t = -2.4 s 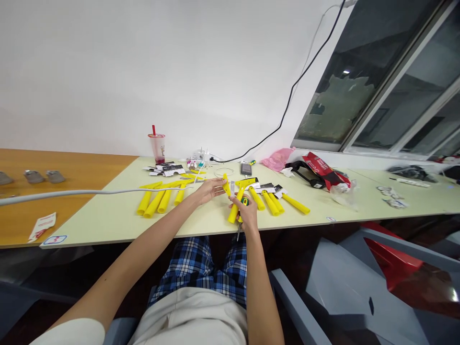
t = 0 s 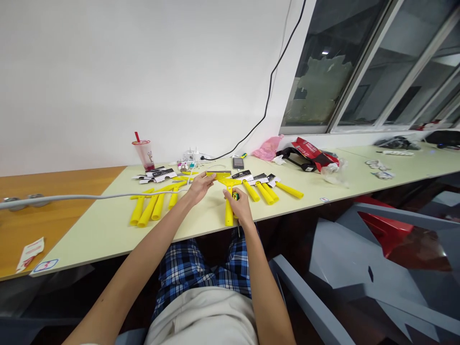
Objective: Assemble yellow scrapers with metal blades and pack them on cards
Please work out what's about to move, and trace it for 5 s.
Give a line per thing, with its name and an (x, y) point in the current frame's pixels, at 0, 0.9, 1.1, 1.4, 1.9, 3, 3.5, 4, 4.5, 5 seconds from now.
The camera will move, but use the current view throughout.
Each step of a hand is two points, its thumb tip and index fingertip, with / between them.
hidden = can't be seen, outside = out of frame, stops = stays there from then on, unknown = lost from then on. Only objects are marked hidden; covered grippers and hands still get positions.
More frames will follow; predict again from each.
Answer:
yellow scraper handle: (229, 200) (233, 207) stops
yellow blade clamp plate: (218, 174) (228, 183) (229, 184) (229, 184) (230, 187) (227, 187) (228, 187) (230, 188) stops
left hand: (217, 175)/(212, 174) (228, 188)/(223, 187) (225, 180)/(223, 186) (223, 178)/(220, 183) (226, 185)/(224, 186) (224, 184)/(225, 186) (227, 188)/(227, 184) (224, 188)/(228, 183) (222, 184)/(229, 179) (214, 174)/(222, 177)

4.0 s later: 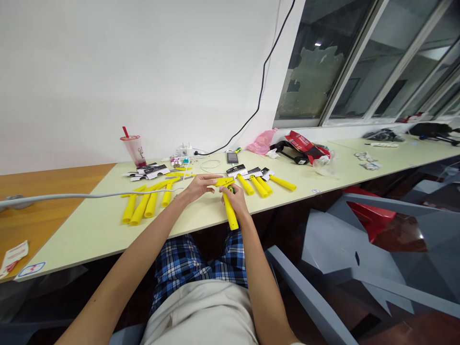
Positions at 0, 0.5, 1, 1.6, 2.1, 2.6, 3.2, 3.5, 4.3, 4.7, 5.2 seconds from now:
yellow scraper handle: (229, 203) (228, 203) (230, 203) (228, 203) (228, 204) (238, 198) (233, 201) stops
yellow blade clamp plate: (224, 182) (225, 181) (225, 179) (221, 183) (221, 182) (237, 176) (228, 180) stops
left hand: (218, 182)/(222, 177) (216, 179)/(223, 174) (208, 169)/(216, 171) (210, 173)/(218, 177) (209, 173)/(216, 178) (191, 161)/(197, 161) (177, 195)/(180, 190) (170, 199)/(176, 194) (174, 199)/(177, 194) (176, 195)/(179, 191) (179, 196)/(180, 194)
right hand: (219, 184)/(222, 189) (221, 181)/(221, 189) (224, 181)/(224, 188) (221, 183)/(222, 191) (221, 184)/(222, 192) (235, 178)/(235, 187) (227, 179)/(229, 189) stops

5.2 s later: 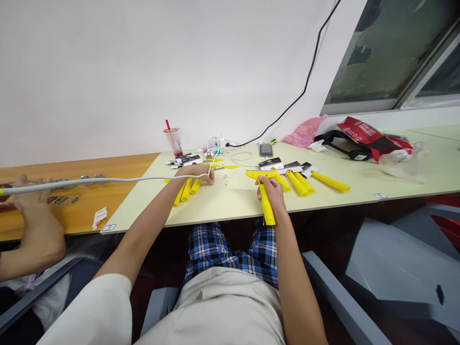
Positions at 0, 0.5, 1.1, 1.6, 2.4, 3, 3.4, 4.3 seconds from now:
yellow scraper handle: (265, 197) (265, 197) (263, 198) (261, 198) (262, 200) (262, 203) (264, 203) (252, 194)
yellow blade clamp plate: (260, 174) (260, 174) (258, 174) (257, 177) (252, 180) (247, 185) (246, 186) (252, 174)
left hand: (211, 184)/(211, 183) (207, 184)/(210, 183) (221, 180)/(219, 180) (250, 178)/(246, 178) (245, 184)/(246, 178) (241, 188)/(244, 182) (239, 191)/(243, 183) (223, 172)/(222, 172)
right hand: (258, 174)/(260, 184) (258, 174)/(259, 184) (256, 174)/(257, 183) (252, 177)/(253, 185) (249, 180)/(250, 187) (244, 183)/(247, 192) (243, 184)/(245, 195) (250, 170)/(251, 179)

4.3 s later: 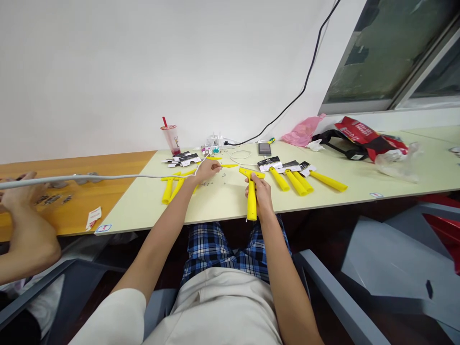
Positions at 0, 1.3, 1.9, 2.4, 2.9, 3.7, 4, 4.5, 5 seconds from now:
yellow blade clamp plate: (252, 173) (245, 177) (239, 179) (238, 181) (239, 179) (240, 180) (253, 172) (263, 171) (260, 165)
left hand: (221, 170)/(221, 170) (237, 164)/(234, 167) (249, 180)/(247, 174) (247, 180)/(248, 174) (247, 179)/(244, 178) (249, 178)/(247, 174) (245, 155)/(244, 157) (263, 187)/(262, 172) (262, 180)/(262, 166)
right hand: (250, 169)/(250, 179) (241, 176)/(244, 182) (236, 180)/(240, 186) (234, 181)/(239, 188) (235, 180)/(240, 186) (236, 179)/(240, 185) (250, 172)/(249, 178) (257, 172)/(257, 177) (255, 171)/(251, 176)

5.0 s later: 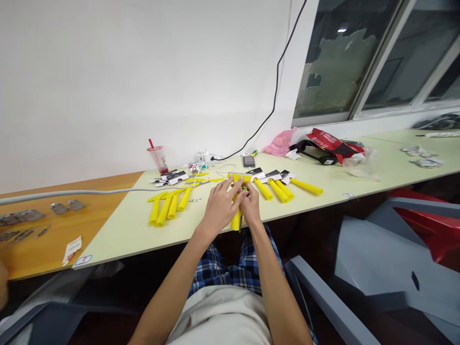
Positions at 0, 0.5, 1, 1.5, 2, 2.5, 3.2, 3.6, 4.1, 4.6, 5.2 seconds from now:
yellow scraper handle: (236, 203) (224, 206) (214, 206) (203, 207) (180, 204) (181, 202) (185, 203) (200, 205) (226, 215) stops
green and yellow screwdriver: (244, 199) (238, 210) (246, 208) (257, 193) (230, 192) (227, 196) (227, 195) (238, 187) stops
left hand: (244, 192)/(243, 178) (231, 199)/(223, 181) (212, 193)/(206, 186) (202, 196)/(198, 189) (184, 196)/(174, 188) (183, 194)/(173, 187) (190, 194)/(180, 188) (201, 191)/(191, 189) (229, 199)/(220, 197) stops
right hand: (237, 184)/(235, 188) (226, 187)/(221, 184) (246, 189)/(240, 177) (271, 179)/(272, 175) (231, 187)/(237, 187) (225, 192)/(231, 193) (224, 191)/(230, 192) (237, 184)/(244, 184) (243, 181)/(250, 180) (239, 183)/(245, 182) (240, 184)/(246, 182)

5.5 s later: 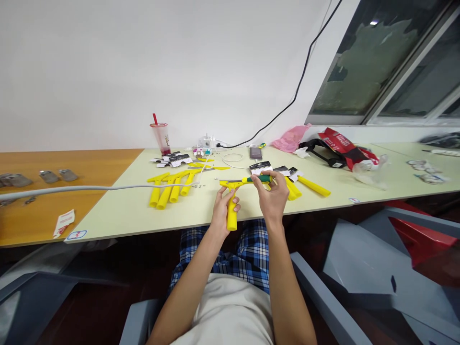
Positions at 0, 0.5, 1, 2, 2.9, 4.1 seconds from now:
green and yellow screwdriver: (252, 179) (250, 180) (250, 180) (248, 180) (233, 162) (232, 164)
right hand: (255, 175)/(260, 174) (253, 175)/(258, 174) (253, 175)/(260, 175) (250, 177)/(255, 175) (230, 155)/(225, 149) (229, 157)/(225, 145)

